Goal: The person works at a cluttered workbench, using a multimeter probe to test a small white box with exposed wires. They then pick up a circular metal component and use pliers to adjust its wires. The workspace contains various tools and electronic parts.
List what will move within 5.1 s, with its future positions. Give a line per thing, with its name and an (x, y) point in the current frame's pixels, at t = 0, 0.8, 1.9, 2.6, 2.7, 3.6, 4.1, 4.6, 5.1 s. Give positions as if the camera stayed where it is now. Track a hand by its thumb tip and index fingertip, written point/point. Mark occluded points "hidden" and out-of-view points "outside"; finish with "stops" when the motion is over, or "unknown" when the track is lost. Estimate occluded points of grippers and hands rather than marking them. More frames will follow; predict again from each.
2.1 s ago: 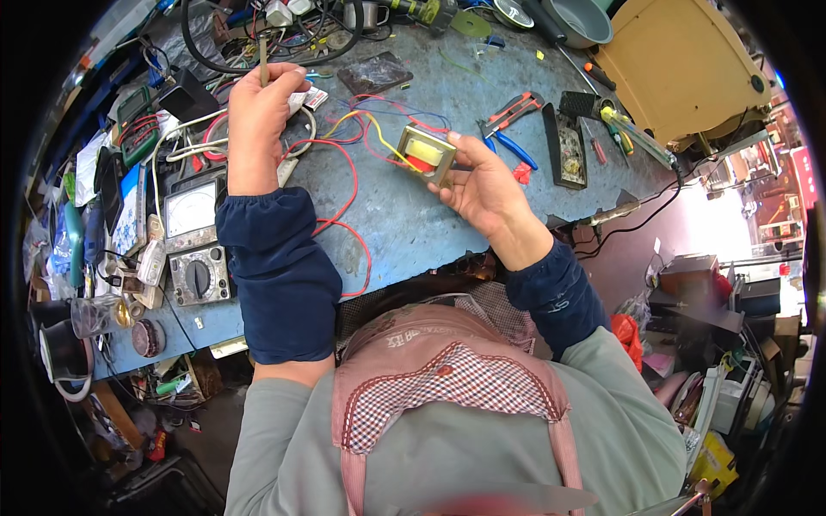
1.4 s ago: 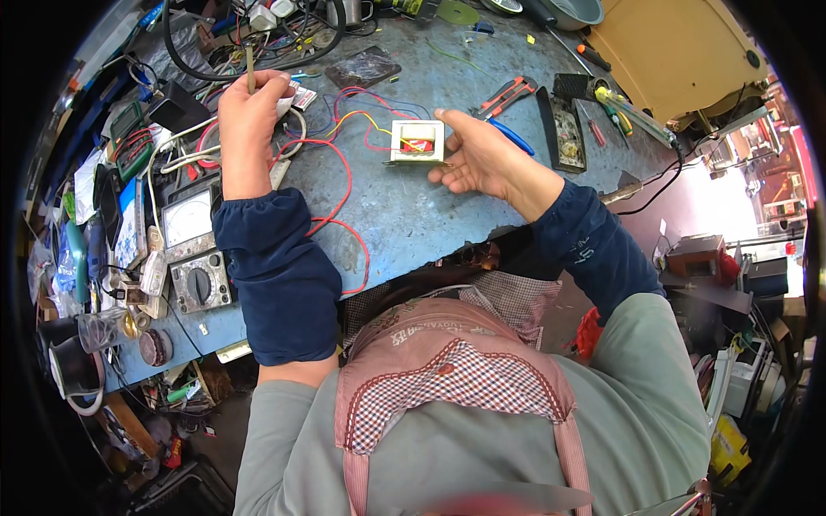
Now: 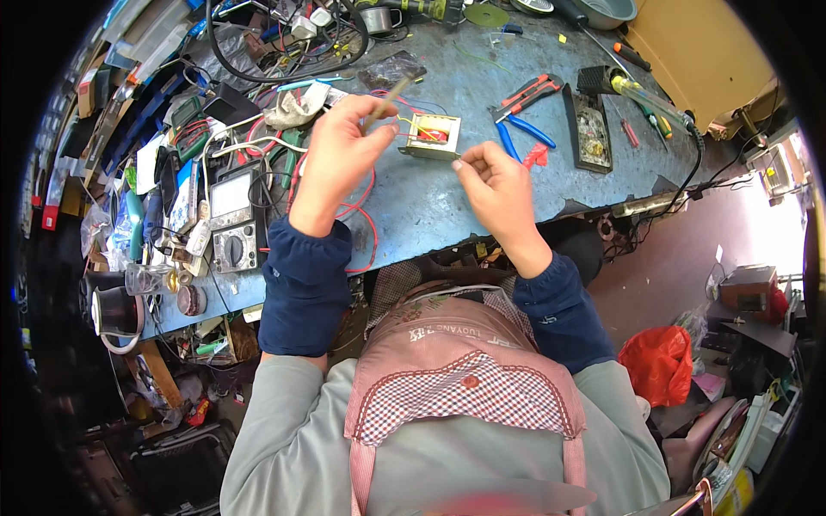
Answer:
long amber glue stick: (385, 103) (418, 118) (432, 148) (398, 128) (404, 127) (255, 173) (311, 142) (291, 182) (455, 217)
white lighter with black top: (312, 162) (312, 162) (312, 162) (312, 162) (312, 162) (312, 162) (312, 159) (313, 198) (427, 223)
left hand: (391, 127)/(391, 112) (412, 132)/(414, 120) (430, 160)/(431, 146) (405, 140)/(403, 133) (407, 141)/(404, 134) (278, 181)/(294, 172) (317, 168)/(305, 163) (307, 214)/(307, 212) (412, 236)/(417, 221)
right hand: (458, 165)/(465, 167) (450, 159)/(464, 161) (451, 157)/(464, 161) (450, 160)/(464, 162) (450, 159)/(463, 162) (459, 155)/(471, 155) (445, 191)/(455, 188) (427, 225)/(434, 220) (453, 218)/(447, 200)

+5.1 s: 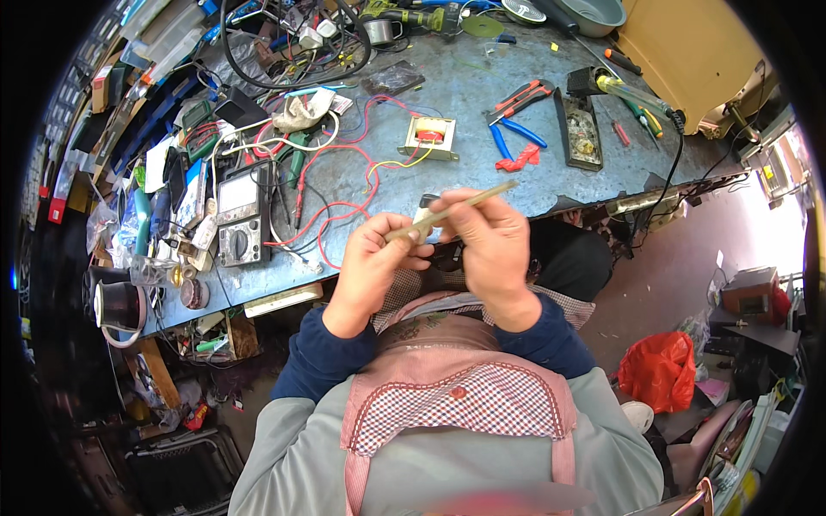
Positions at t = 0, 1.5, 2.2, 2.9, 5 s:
long amber glue stick: (450, 210) (497, 154) (493, 156) (494, 157) (489, 132)
white lighter with black top: (425, 217) (429, 179) (422, 182) (422, 183) (436, 224)
left hand: (410, 230)/(416, 217) (439, 181)/(432, 182) (439, 181)/(436, 182) (439, 182)/(436, 182) (434, 231)/(427, 224)
right hand: (447, 208)/(443, 193) (482, 154)/(479, 149) (474, 159)/(475, 152) (476, 159)/(477, 151) (458, 135)/(463, 126)

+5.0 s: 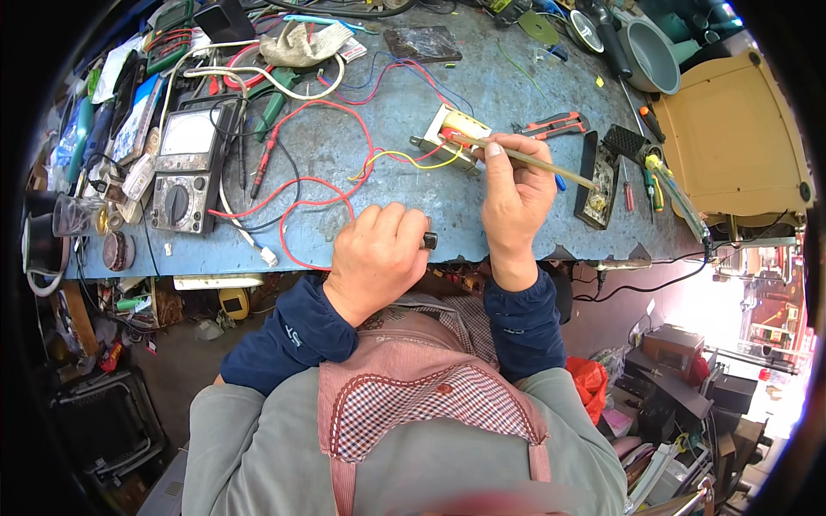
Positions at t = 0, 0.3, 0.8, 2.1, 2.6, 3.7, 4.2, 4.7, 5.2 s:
white lighter with black top: (425, 240) (425, 241) (425, 240) (424, 241) (425, 241) (425, 242) (426, 241) (425, 240) (407, 222)
left hand: (414, 241)/(412, 235) (417, 236)/(411, 235) (415, 244)/(413, 236) (413, 244)/(412, 236) (412, 243)/(412, 236) (419, 229)/(409, 236) (420, 229)/(409, 236) (419, 226)/(409, 233) (432, 227)/(412, 207)
right hand: (486, 146)/(495, 138) (484, 147)/(492, 137) (491, 148)/(496, 139) (485, 149)/(494, 142) (479, 163)/(489, 150) (480, 152)/(492, 148) (490, 150)/(502, 147) (494, 159)/(512, 149) (514, 148)/(521, 146)

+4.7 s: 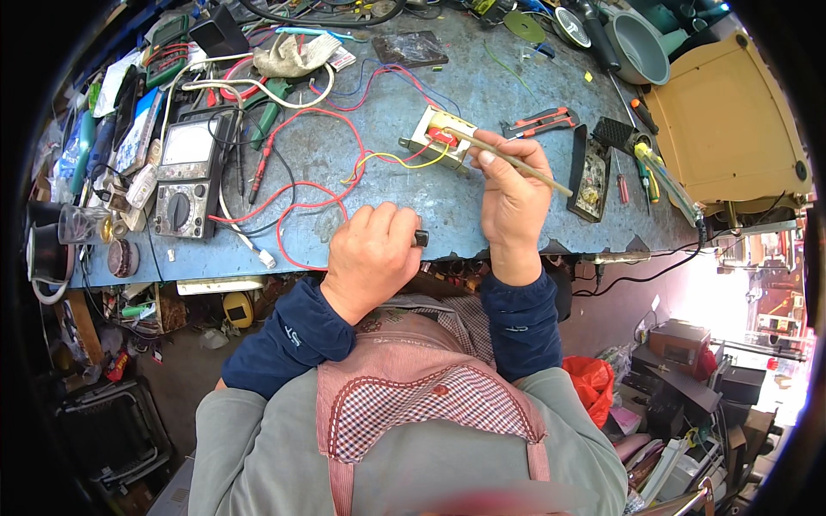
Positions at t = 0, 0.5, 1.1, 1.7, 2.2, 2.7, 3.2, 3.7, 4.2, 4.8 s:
long amber glue stick: (508, 160) (517, 154) (526, 153) (515, 159) stops
white lighter with black top: (418, 239) (399, 221) (410, 174) (414, 175) (416, 175) (419, 174) (421, 180) (416, 177) (409, 175) (415, 157)
left hand: (412, 226)/(402, 232) (424, 225)/(403, 207) (443, 179)/(399, 146) (439, 174)/(401, 144) (440, 174)/(409, 150) (449, 175)/(415, 160) (431, 178)/(424, 169) (431, 171)/(423, 163) (442, 171)/(407, 152) (438, 158)/(409, 133)
right hand: (482, 156)/(500, 146) (501, 144)/(508, 142) (506, 144)/(506, 134) (487, 153)/(488, 145) (494, 149)/(494, 142) (489, 152)/(491, 145) stops

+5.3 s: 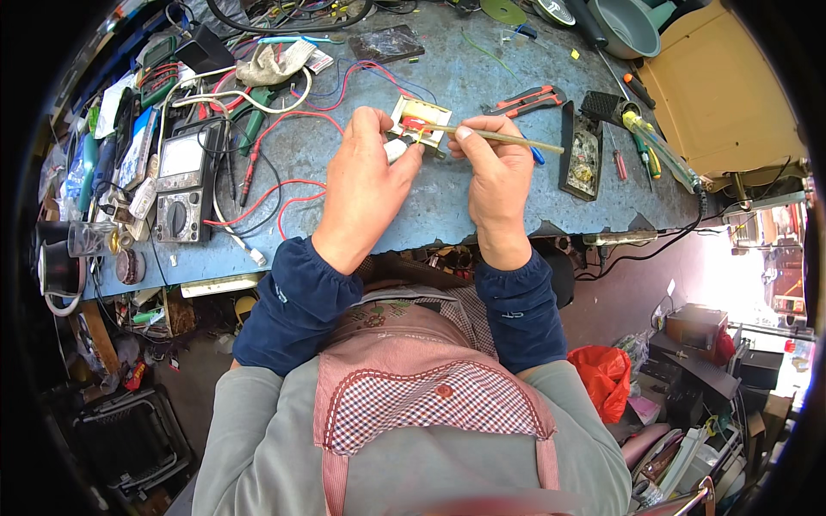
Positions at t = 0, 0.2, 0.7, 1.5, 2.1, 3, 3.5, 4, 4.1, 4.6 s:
long amber glue stick: (496, 137) (496, 136) (494, 147) (499, 143) (499, 145) (481, 143) stops
white lighter with black top: (395, 148) (395, 147) (308, 241) (326, 240) (328, 240) (334, 241) stops
left hand: (416, 148)/(385, 126) (419, 147)/(385, 125) (323, 210)/(310, 217) (332, 213)/(323, 217) stops
right hand: (462, 130)/(463, 123) (462, 131)/(463, 124) (459, 145)/(462, 131) (467, 134)/(473, 129) (463, 136)/(469, 131) (439, 133)/(450, 128) (438, 136)/(449, 131) stops

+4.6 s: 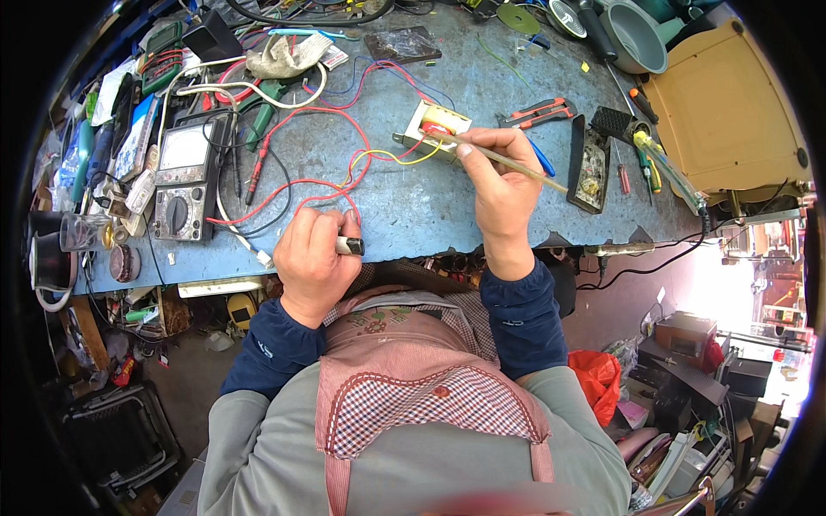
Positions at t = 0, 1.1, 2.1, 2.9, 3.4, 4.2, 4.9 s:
long amber glue stick: (501, 159) (495, 151) (500, 145) (494, 158) (495, 159) (494, 144) (498, 139)
white lighter with black top: (346, 245) (347, 245) (345, 246) (346, 245) (346, 245) (321, 214) (362, 109)
left hand: (348, 219)/(339, 222) (349, 218)/(339, 220) (350, 220)/(340, 221) (349, 219)/(341, 221) (350, 219)/(341, 222) (361, 210)/(323, 187) (398, 118)/(369, 104)
right hand: (462, 147)/(471, 140) (459, 132)/(463, 145) (485, 133)/(485, 133) (458, 147)/(466, 140) (462, 147)/(467, 146) (470, 125)/(467, 135) (486, 118)/(476, 136)

